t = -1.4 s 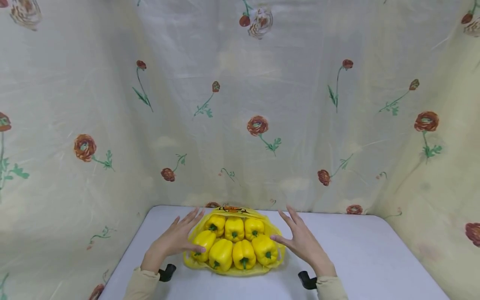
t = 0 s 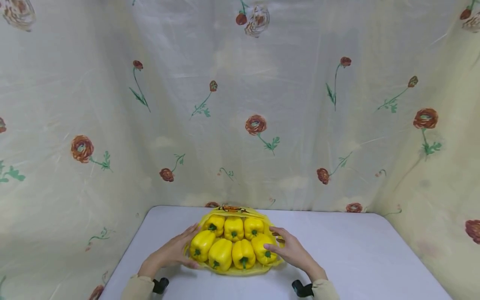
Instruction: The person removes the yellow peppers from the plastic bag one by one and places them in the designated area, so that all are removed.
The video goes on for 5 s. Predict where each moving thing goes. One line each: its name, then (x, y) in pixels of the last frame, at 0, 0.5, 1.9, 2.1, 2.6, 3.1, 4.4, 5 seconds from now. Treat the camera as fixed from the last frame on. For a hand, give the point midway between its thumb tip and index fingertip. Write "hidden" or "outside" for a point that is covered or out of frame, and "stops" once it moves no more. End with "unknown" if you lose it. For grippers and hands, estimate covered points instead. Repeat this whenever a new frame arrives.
right hand: (269, 230) (269, 232) (268, 234) (267, 235) (268, 236) (268, 235) (268, 240) (268, 240)

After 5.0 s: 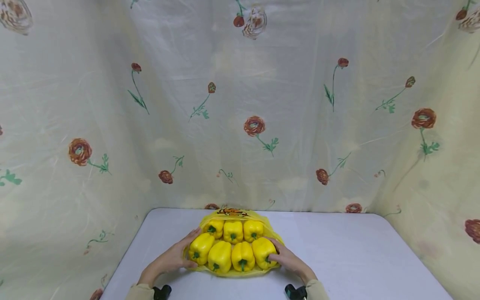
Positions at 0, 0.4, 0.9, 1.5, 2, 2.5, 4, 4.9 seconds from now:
yellow bell pepper: (264, 253) (264, 253) (265, 252) (265, 250) (266, 249) (267, 248) (284, 233) (294, 230)
right hand: (268, 241) (268, 241) (268, 239) (269, 239) (270, 238) (271, 236) (286, 223) (296, 220)

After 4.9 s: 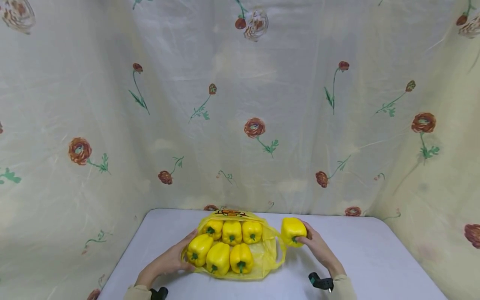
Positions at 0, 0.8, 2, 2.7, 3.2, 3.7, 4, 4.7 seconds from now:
yellow bell pepper: (293, 232) (299, 236) stops
right hand: (295, 222) (302, 226) (303, 228) (304, 229) (306, 226) (310, 218) (306, 214) (286, 212)

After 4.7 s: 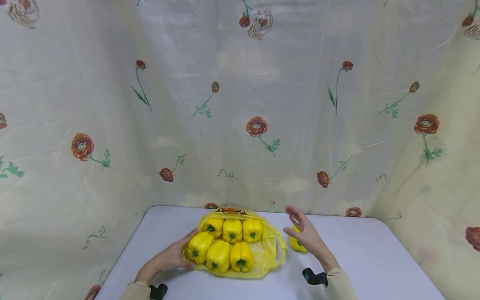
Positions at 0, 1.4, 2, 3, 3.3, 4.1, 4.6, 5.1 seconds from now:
right hand: (287, 212) (256, 231) (250, 239) (246, 243) stops

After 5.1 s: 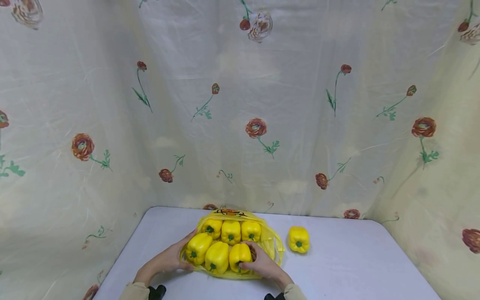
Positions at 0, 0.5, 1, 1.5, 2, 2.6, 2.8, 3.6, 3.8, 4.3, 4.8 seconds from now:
yellow bell pepper: (241, 258) (241, 258) (242, 256) (245, 250) (253, 245) (268, 240) (273, 239) (297, 235) (303, 234) (315, 237) (322, 241)
right hand: (245, 245) (246, 246) (247, 243) (249, 238) (257, 234) (271, 230) (276, 229) (298, 223) (304, 223) (315, 225) (323, 230)

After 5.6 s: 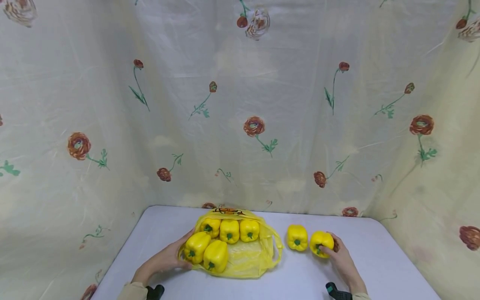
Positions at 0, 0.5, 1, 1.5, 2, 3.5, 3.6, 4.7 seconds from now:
right hand: (323, 232) (323, 234) (323, 234) (324, 233) (323, 232) (329, 230) (329, 229) (314, 217)

